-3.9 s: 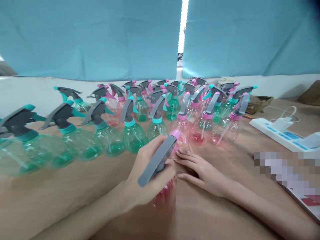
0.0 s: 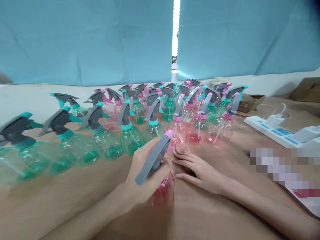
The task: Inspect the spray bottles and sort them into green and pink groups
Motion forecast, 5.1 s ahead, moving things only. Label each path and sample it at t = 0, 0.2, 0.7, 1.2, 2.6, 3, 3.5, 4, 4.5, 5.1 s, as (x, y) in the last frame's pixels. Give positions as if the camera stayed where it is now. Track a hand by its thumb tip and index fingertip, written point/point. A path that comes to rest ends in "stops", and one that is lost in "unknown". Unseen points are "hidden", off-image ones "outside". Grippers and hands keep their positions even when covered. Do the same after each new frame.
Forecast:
pink spray bottle: hidden (160, 174) (160, 175) (159, 175) (163, 177) (178, 183) (271, 187) (272, 120) (256, 117) (248, 130)
right hand: (179, 178)/(172, 161) (179, 178)/(172, 162) (179, 178)/(171, 161) (179, 178)/(171, 161) (178, 180)/(171, 162) (180, 223)/(171, 171) (228, 206)/(224, 169) (253, 129)/(257, 115) (240, 128)/(247, 108) (171, 186)/(166, 170)

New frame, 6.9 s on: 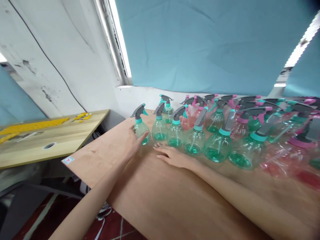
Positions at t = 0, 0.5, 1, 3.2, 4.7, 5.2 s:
green spray bottle: (142, 129) (177, 145) (245, 176) hidden (284, 177) (283, 177)
right hand: (157, 157)/(151, 148) (189, 188)/(178, 172) (254, 217)/(243, 168) (270, 216)/(246, 177) unknown

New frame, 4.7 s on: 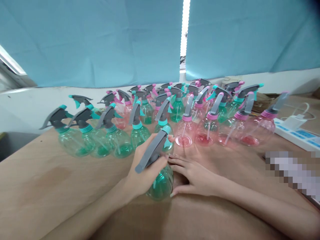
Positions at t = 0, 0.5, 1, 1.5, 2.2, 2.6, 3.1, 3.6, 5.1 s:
left hand: (166, 156)/(172, 142) (167, 155)/(171, 143) (165, 155)/(169, 149) (166, 154)/(170, 147) (166, 155)/(172, 141) (166, 155)/(172, 141) (165, 157)/(171, 146) (165, 156)/(171, 143) (164, 155)/(168, 154)

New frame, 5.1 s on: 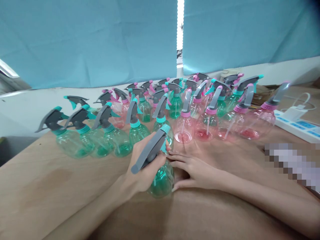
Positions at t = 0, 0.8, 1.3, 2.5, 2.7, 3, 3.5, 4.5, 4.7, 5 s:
left hand: (163, 153)/(167, 151) (165, 152)/(169, 146) (165, 152)/(169, 145) (163, 152)/(168, 147) (164, 153)/(170, 142) (165, 153)/(167, 149) (164, 152)/(170, 146) (166, 152)/(173, 135) stops

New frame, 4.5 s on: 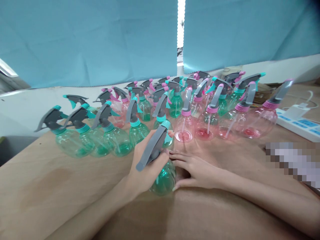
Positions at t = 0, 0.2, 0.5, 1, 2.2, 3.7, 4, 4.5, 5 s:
green spray bottle: (161, 165) (161, 165) (161, 165) (161, 165) (160, 166) (132, 186) (48, 205) (23, 175) (42, 159)
green spray bottle: (67, 138) (67, 138) (67, 138) (67, 138) (67, 138) (67, 138) (67, 138) (68, 149) (68, 152)
left hand: (166, 151)/(173, 134) (166, 151)/(173, 134) (166, 151)/(173, 134) (166, 152)/(173, 135) (164, 153)/(170, 145) (143, 187)/(142, 158) (56, 197)/(60, 180) (16, 164)/(21, 160) (41, 153)/(38, 149)
right hand: (176, 195)/(166, 166) (175, 194)/(166, 166) (175, 194)/(166, 166) (176, 194)/(166, 166) (175, 194)/(165, 165) (168, 172)/(161, 168) (90, 181)/(95, 169) (57, 138)/(45, 126) (57, 141)/(52, 138)

